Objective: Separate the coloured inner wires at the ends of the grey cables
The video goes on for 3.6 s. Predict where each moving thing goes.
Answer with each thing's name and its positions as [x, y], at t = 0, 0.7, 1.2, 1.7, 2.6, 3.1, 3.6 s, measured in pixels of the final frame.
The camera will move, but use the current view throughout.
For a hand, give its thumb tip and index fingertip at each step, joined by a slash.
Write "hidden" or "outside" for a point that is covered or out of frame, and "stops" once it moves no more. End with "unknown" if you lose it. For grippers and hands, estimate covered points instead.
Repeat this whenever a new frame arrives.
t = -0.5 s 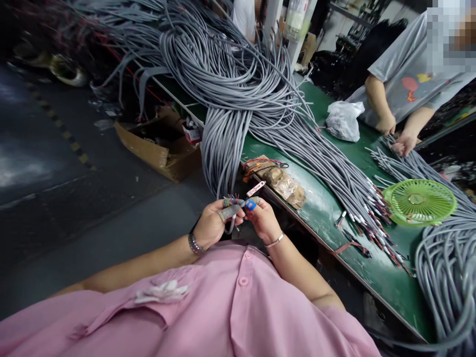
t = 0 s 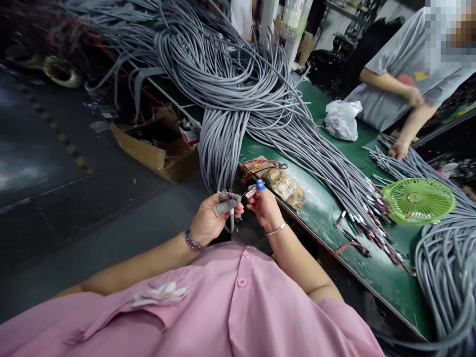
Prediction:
grey cable: [231, 218] [226, 220] [221, 217] [215, 213] hidden hidden hidden
right hand: [262, 181]/[253, 191] [270, 190]/[252, 197] [271, 221]/[263, 219] [322, 192]/[317, 194] [321, 192]/[317, 195] [320, 191]/[315, 194] [318, 191]/[313, 193]

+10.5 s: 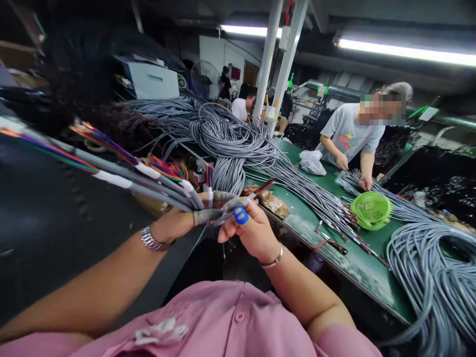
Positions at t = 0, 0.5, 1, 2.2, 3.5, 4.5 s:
bunch of grey cables with coloured wire ends: [178, 198] [194, 236] [199, 231] [194, 228] [207, 217] [206, 221]
right hand: [237, 213]/[228, 212] [199, 233]/[202, 238] [276, 187]/[272, 180] [335, 181]/[339, 183] [203, 246]/[212, 237] [208, 237]/[209, 220]

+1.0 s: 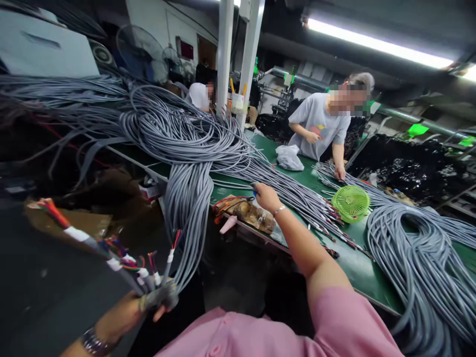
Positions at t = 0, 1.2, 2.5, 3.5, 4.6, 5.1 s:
bunch of grey cables with coloured wire ends: [152, 286] [139, 293] [162, 267] [160, 273] hidden [221, 271]
left hand: [164, 290]/[173, 306] [166, 299]/[172, 307] [178, 290]/[175, 288] [180, 293]/[183, 298] unknown
right hand: [258, 195]/[252, 188] [324, 185]/[328, 185] [158, 326]/[174, 298] [167, 302]/[166, 272] [334, 255]/[330, 245] [322, 255]/[317, 250]

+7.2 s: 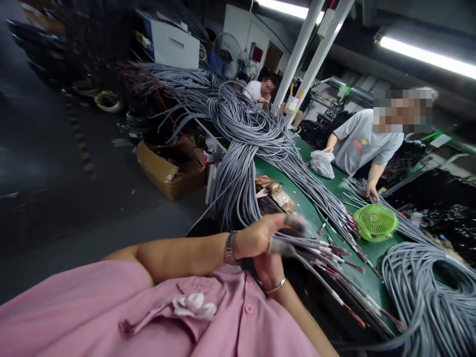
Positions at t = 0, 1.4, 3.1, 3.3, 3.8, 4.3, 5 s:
bunch of grey cables with coloured wire ends: [286, 243] [216, 209] [242, 238] [239, 231] [228, 206] [218, 198] [216, 204]
left hand: [288, 243]/[296, 226] [232, 200]/[229, 199] unknown
right hand: [265, 235]/[253, 231] [262, 240]/[250, 246] [272, 233]/[266, 232] [264, 219]/[265, 213] [214, 219]/[220, 216] [210, 211]/[221, 196] [227, 208]/[227, 200]

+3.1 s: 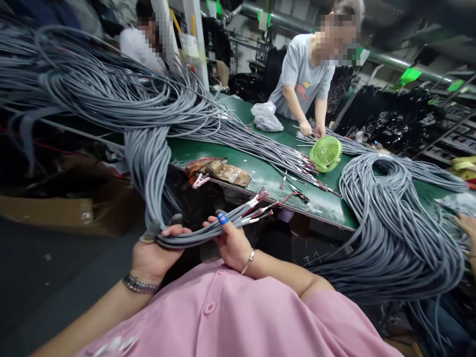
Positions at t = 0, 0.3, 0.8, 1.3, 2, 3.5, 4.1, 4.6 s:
bunch of grey cables with coloured wire ends: [186, 239] [181, 233] [144, 216] [121, 214] [129, 221] [145, 218] [113, 223] [67, 226]
right hand: [221, 214]/[219, 215] [199, 207]/[204, 198] [116, 245]/[135, 234] [104, 239]/[122, 210] [150, 217]/[145, 209] [160, 215]/[159, 215] [184, 214]/[180, 216] [200, 218]/[199, 221]

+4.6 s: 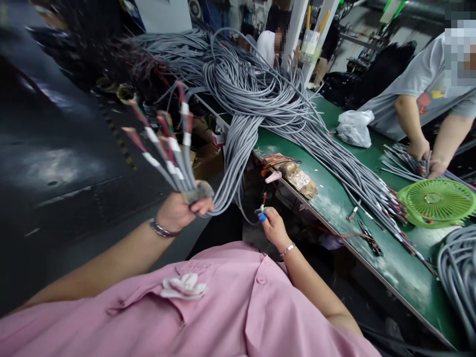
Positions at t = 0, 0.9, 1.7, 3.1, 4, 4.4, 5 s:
bunch of grey cables with coloured wire ends: [192, 188] [233, 186] [237, 191] hidden [247, 179] stops
left hand: [205, 191]/[210, 193] [246, 196]/[245, 197] [251, 203]/[249, 203] unknown
right hand: [261, 215]/[259, 217] [248, 206]/[247, 211] [260, 193]/[257, 197] [261, 194]/[259, 199] [281, 172]/[270, 178] stops

